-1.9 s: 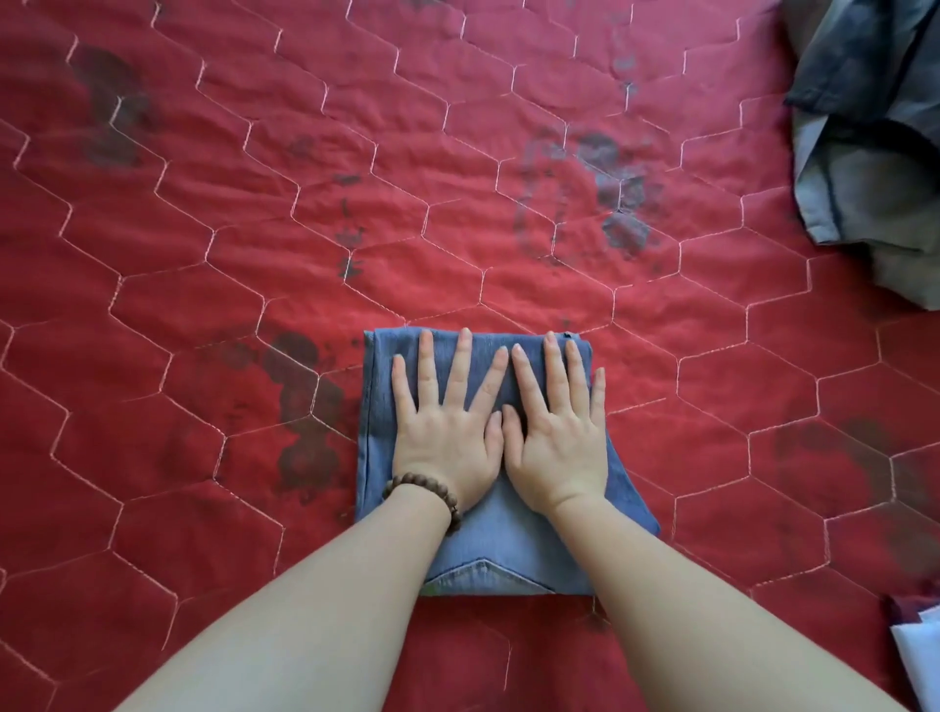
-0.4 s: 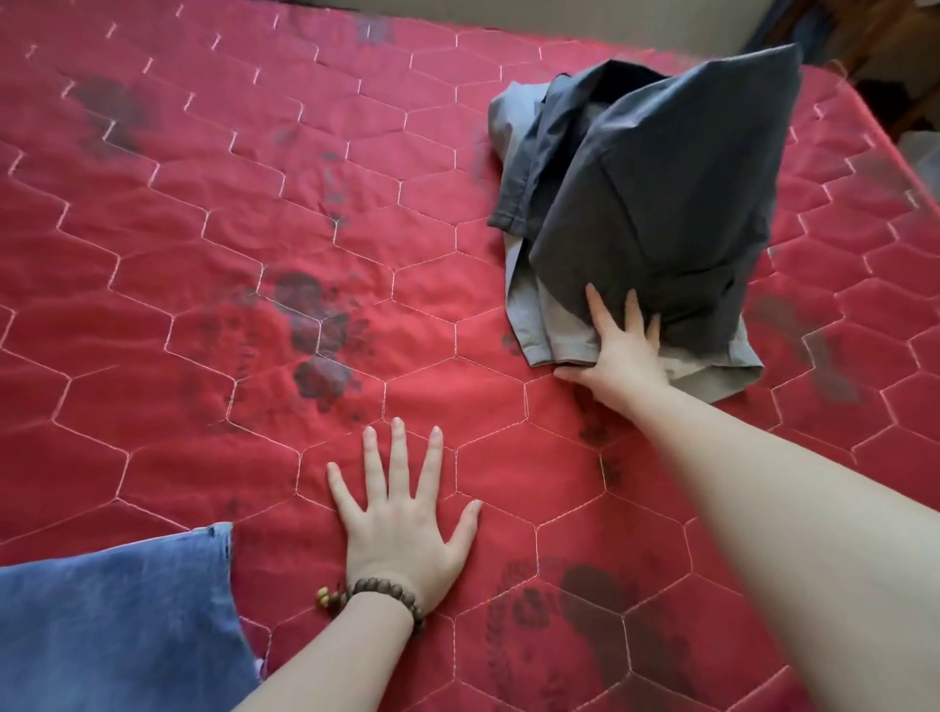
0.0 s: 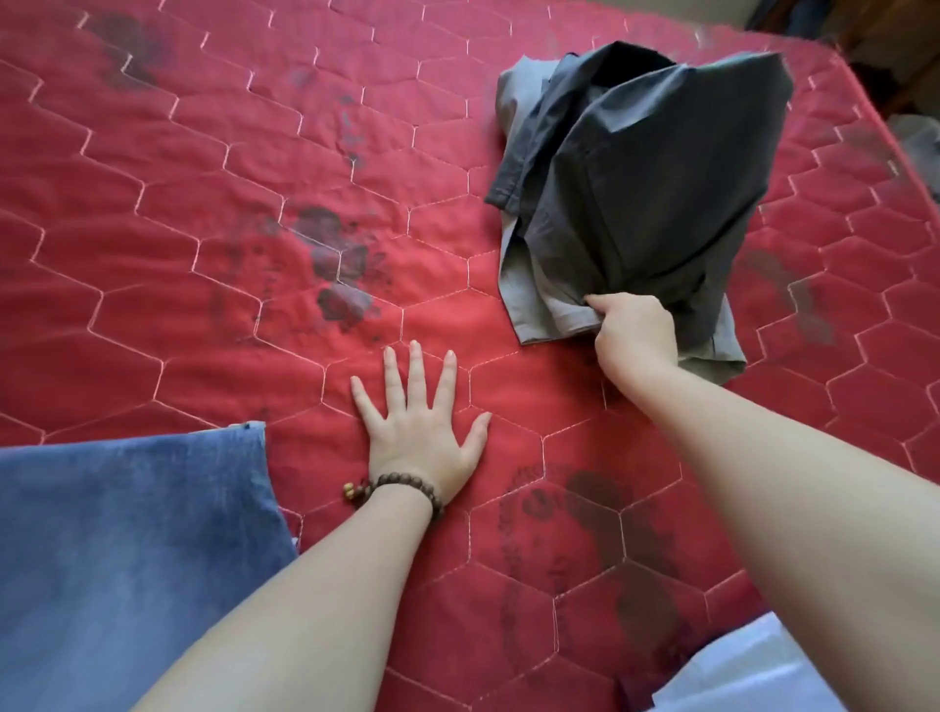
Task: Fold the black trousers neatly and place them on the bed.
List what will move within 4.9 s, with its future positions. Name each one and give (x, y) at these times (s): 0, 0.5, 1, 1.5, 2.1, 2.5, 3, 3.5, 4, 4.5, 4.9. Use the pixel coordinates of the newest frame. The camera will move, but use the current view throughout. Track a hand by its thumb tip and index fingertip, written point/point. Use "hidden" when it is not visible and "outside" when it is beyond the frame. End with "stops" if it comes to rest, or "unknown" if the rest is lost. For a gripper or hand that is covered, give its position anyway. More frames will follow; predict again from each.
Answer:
black trousers: (654, 183) (624, 378) (638, 443) (659, 411) hidden hidden hidden hidden hidden hidden hidden
gray trousers: (543, 291) (484, 490) (571, 366) stops
left hand: (483, 409)/(445, 350) (462, 619)/(401, 521) (570, 635)/(520, 503) (656, 636)/(582, 482) unknown
right hand: (617, 318)/(589, 297) (565, 588)/(535, 521) (641, 635)/(718, 535) (744, 557)/(732, 539) unknown

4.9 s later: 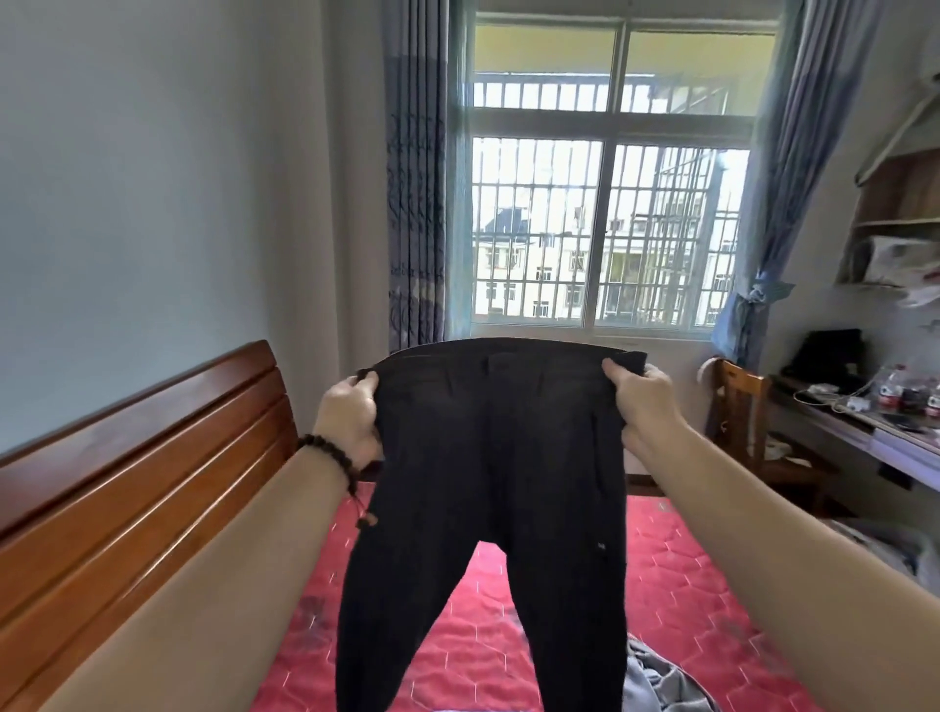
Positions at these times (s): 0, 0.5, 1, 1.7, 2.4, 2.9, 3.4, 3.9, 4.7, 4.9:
black trousers: (492, 484) (525, 588) (561, 666) outside outside outside outside outside outside outside
left hand: (377, 375)/(393, 374) (559, 361)/(570, 375) (597, 389)/(656, 372) (476, 600)/(452, 554) outside outside outside outside (281, 594)/(283, 587) (271, 581)/(271, 578)
right hand: (596, 361)/(597, 362) (586, 361)/(531, 366) (666, 453)/(738, 418) (527, 564)/(468, 475) outside outside outside outside (391, 582)/(395, 565) (369, 584)/(375, 564)

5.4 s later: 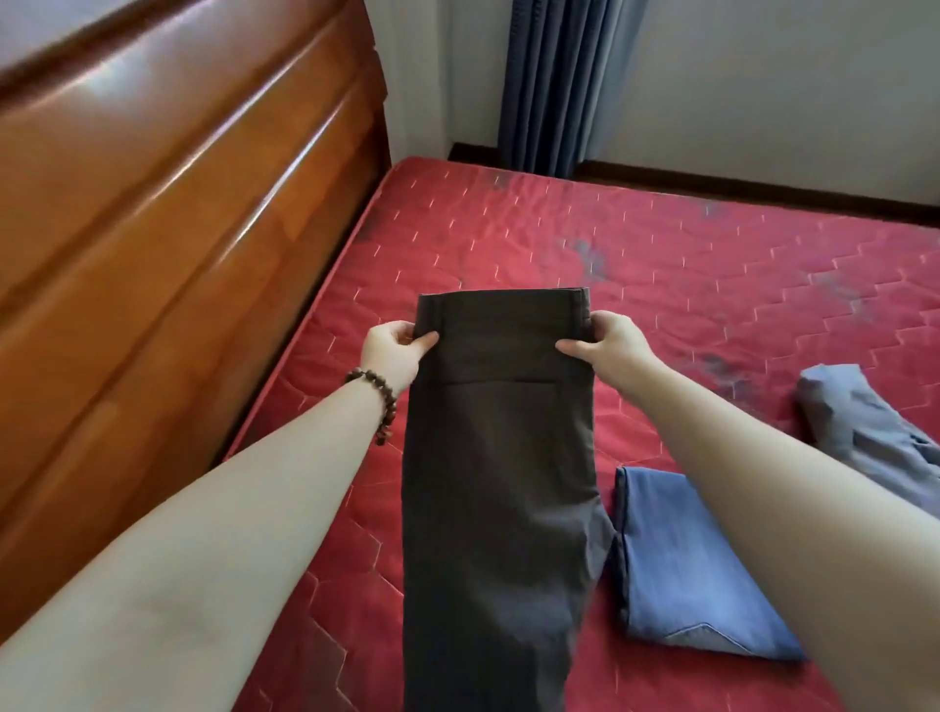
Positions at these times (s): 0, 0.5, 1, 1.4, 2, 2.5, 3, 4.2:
black trousers: (499, 499) (511, 530) (499, 535) (499, 542) (496, 492) (502, 492) (502, 492) (474, 635)
left hand: (437, 334)/(433, 340) (466, 403)/(447, 373) (461, 432)/(449, 402) (441, 468)/(438, 450) (485, 417)/(479, 386) (482, 523)/(477, 485) (466, 704)/(464, 652) outside
right hand: (555, 346)/(567, 336) (516, 407)/(526, 375) (514, 439)/(521, 413) (532, 471)/(529, 437) (503, 415)/(506, 386) (491, 526)/(498, 493) (478, 691)/(489, 644) outside

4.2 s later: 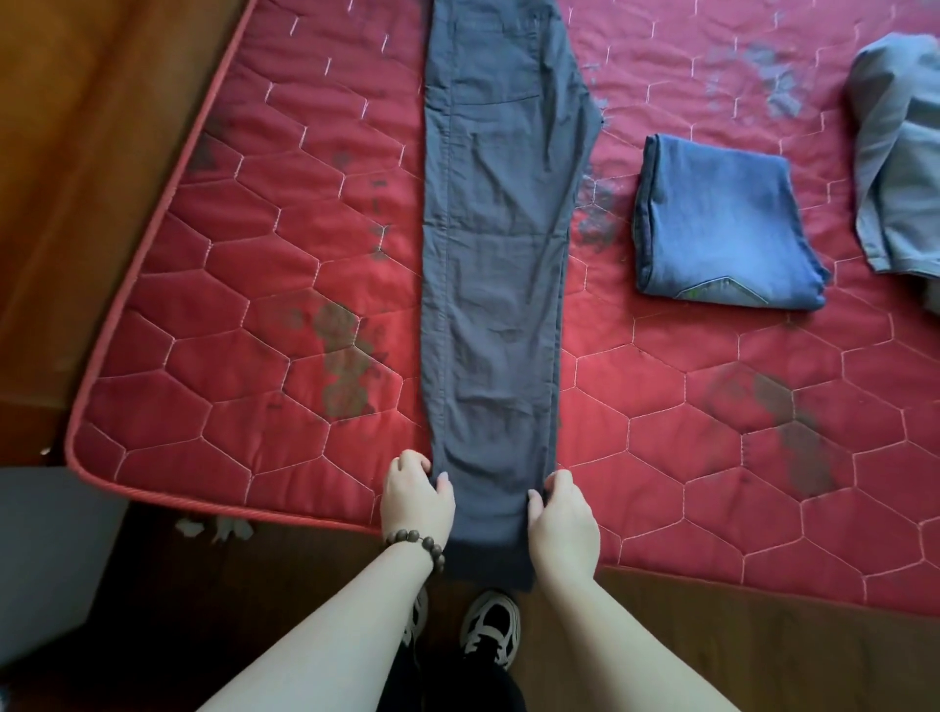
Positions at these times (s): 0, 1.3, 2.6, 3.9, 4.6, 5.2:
black trousers: (495, 279) (496, 289) (509, 83) (501, 201) (499, 239) (502, 159)
left hand: (441, 469)/(428, 465) (455, 510)/(430, 532) (447, 134)/(455, 152) (440, 325)/(444, 336) (461, 303)/(457, 294) (454, 66)/(437, 81)
right hand: (537, 487)/(547, 491) (541, 511)/(536, 528) (575, 158)/(563, 144) (542, 341)/(529, 336) (537, 308)/(529, 294) (538, 67)/(534, 61)

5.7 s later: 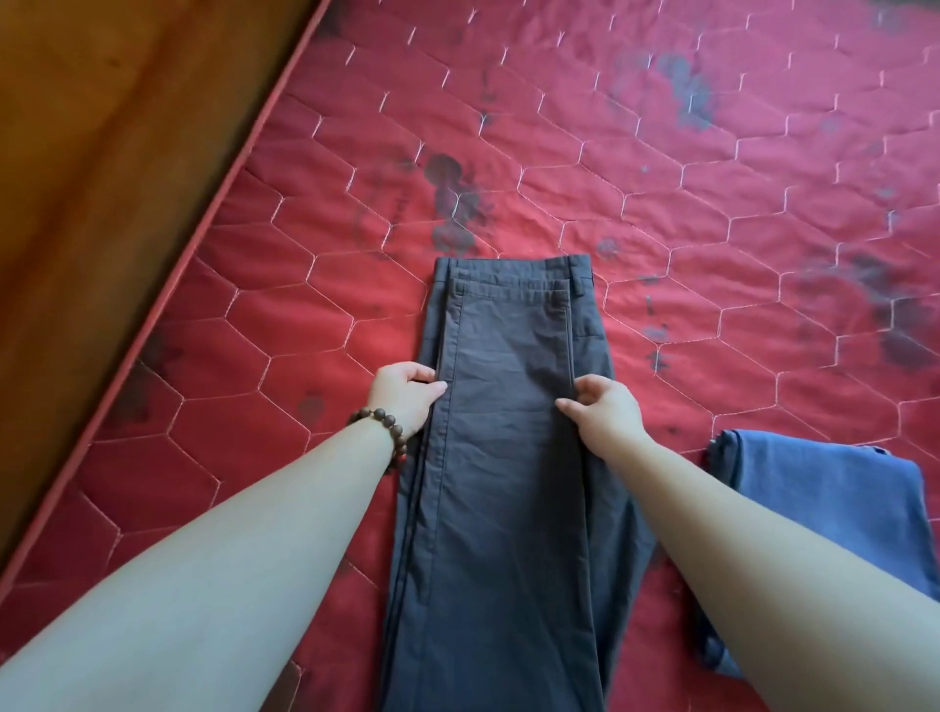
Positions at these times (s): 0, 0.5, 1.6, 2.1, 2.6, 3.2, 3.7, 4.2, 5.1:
black trousers: (507, 484) (506, 481) (506, 481) (506, 481) (506, 481) (505, 576) (516, 477) (520, 466) (520, 466)
left hand: (443, 384)/(438, 379) (443, 388)/(433, 352) (407, 595)/(434, 542) (484, 516)/(493, 461) (372, 532)/(439, 506) (399, 572)/(451, 552) (424, 464)/(416, 478) (458, 462)/(452, 430) (491, 393)/(494, 348)
right hand: (557, 402)/(569, 386) (536, 390)/(555, 361) (612, 610)/(599, 550) (521, 521)/(517, 465) (662, 582)/(601, 533) (619, 614)/(545, 607) (582, 491)/(586, 472) (568, 476)/(584, 439) (512, 400)/(511, 355)

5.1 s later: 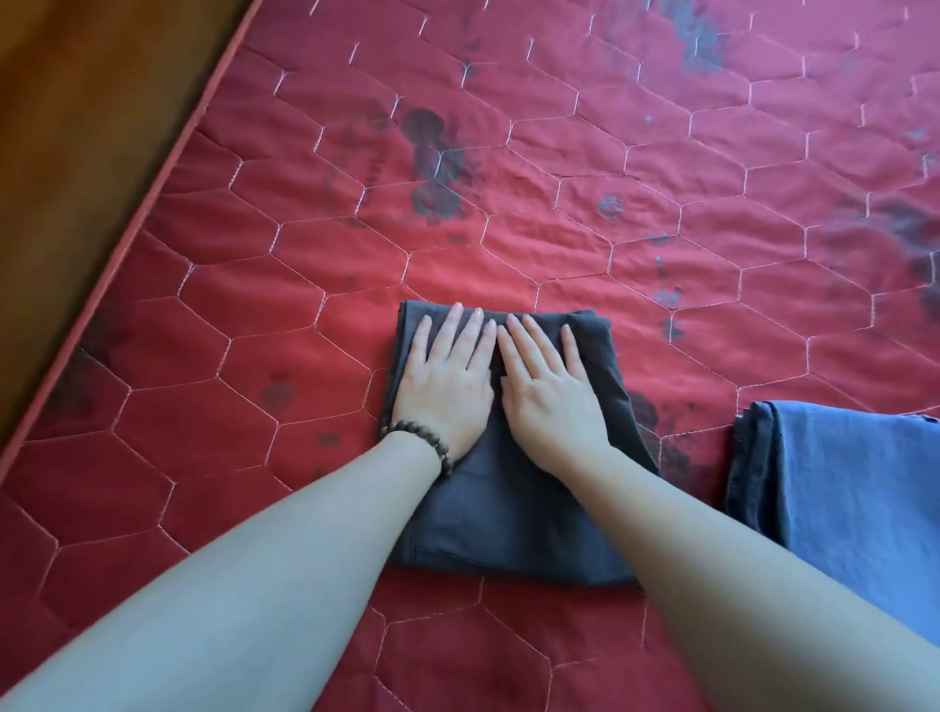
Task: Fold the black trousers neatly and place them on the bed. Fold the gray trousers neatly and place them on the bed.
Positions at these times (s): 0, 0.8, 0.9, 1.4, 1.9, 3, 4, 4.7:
blue jeans: (852, 499) (852, 499) (852, 499) (852, 499) (852, 499) (726, 461) (513, 449) (598, 525)
left hand: (484, 370)/(485, 319) (492, 472)/(499, 423) (491, 495)/(497, 439) (495, 497)/(496, 426) (789, 557)/(789, 496) (623, 422)/(633, 374) (452, 432)/(432, 372) (930, 670)/(882, 541)
right hand: (509, 378)/(505, 327) (510, 471)/(519, 411) (507, 496)/(514, 436) (534, 495)/(550, 431) (895, 548)/outside (769, 477)/(832, 397) (576, 453)/(637, 405) outside

